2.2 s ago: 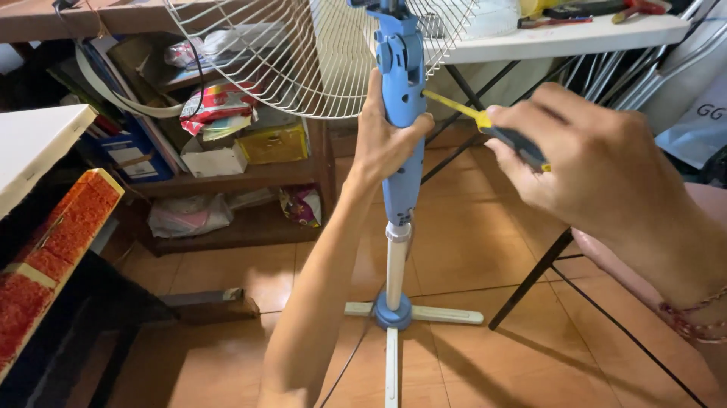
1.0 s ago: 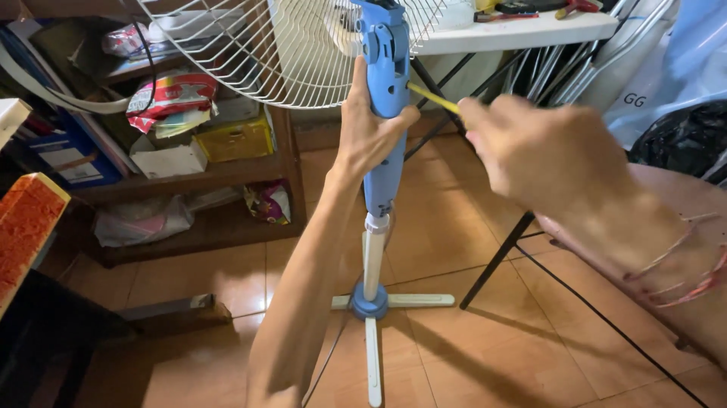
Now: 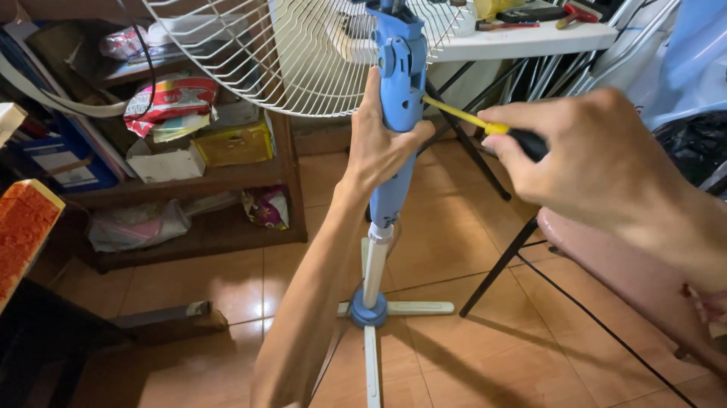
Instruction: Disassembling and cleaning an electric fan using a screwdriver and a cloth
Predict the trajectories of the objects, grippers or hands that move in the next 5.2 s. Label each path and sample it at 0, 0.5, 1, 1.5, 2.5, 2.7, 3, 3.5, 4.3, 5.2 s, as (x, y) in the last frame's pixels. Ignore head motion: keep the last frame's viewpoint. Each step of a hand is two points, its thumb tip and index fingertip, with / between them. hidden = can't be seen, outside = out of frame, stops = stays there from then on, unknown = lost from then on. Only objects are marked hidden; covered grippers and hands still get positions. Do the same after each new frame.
yellow screwdriver with black grip: (496, 129) (495, 134) (489, 131) (504, 140) (486, 117) (495, 114) (487, 118) (479, 117) (487, 114) (484, 119)
right hand: (495, 147)/(481, 115) (501, 126)/(492, 127) (495, 137)/(493, 123) (512, 126)/(511, 152) (526, 109)/(519, 137) (497, 113)/(537, 132) (497, 113)/(501, 119) (497, 118)/(477, 114) (495, 98)/(518, 117) (478, 124)/(485, 114)

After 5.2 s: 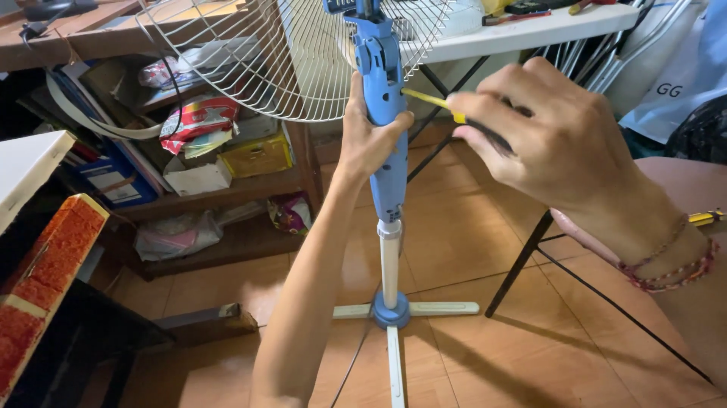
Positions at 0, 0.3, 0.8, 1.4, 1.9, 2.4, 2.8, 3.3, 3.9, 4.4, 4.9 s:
yellow screwdriver with black grip: (460, 112) (471, 104) (469, 106) (466, 100) (472, 98) (473, 102) (481, 103) (474, 115) (471, 112) (467, 115) (482, 111)
right hand: (458, 117)/(458, 107) (477, 94)/(480, 60) (473, 91)/(478, 52) (478, 104)/(482, 56) (504, 95)/(516, 40) (502, 87)/(507, 67) (518, 85)/(531, 90) (480, 138)/(494, 109) (459, 128)/(503, 85) (446, 136)/(496, 79) (464, 140)/(507, 90)

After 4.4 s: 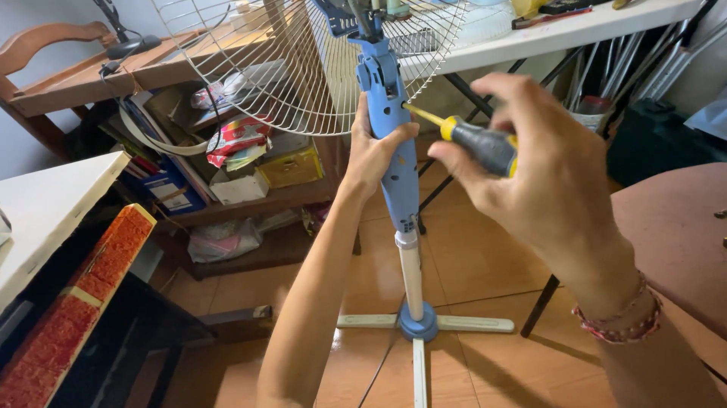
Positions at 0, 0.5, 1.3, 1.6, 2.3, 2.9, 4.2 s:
yellow screwdriver with black grip: (452, 129) (469, 124) (474, 137) (479, 134) (462, 116) (455, 123) (474, 134)
left hand: (415, 126)/(399, 99) (414, 125)/(396, 103) (365, 111)/(403, 110) (363, 110)/(400, 106) (361, 112)/(399, 106) (367, 117)/(393, 129) (361, 111)/(397, 127)
right hand: (433, 150)/(478, 93) (454, 154)/(492, 103) (464, 156)/(496, 125) (489, 135)/(512, 117) (493, 121)/(465, 107) (486, 134)/(456, 119) (481, 140)/(492, 137)

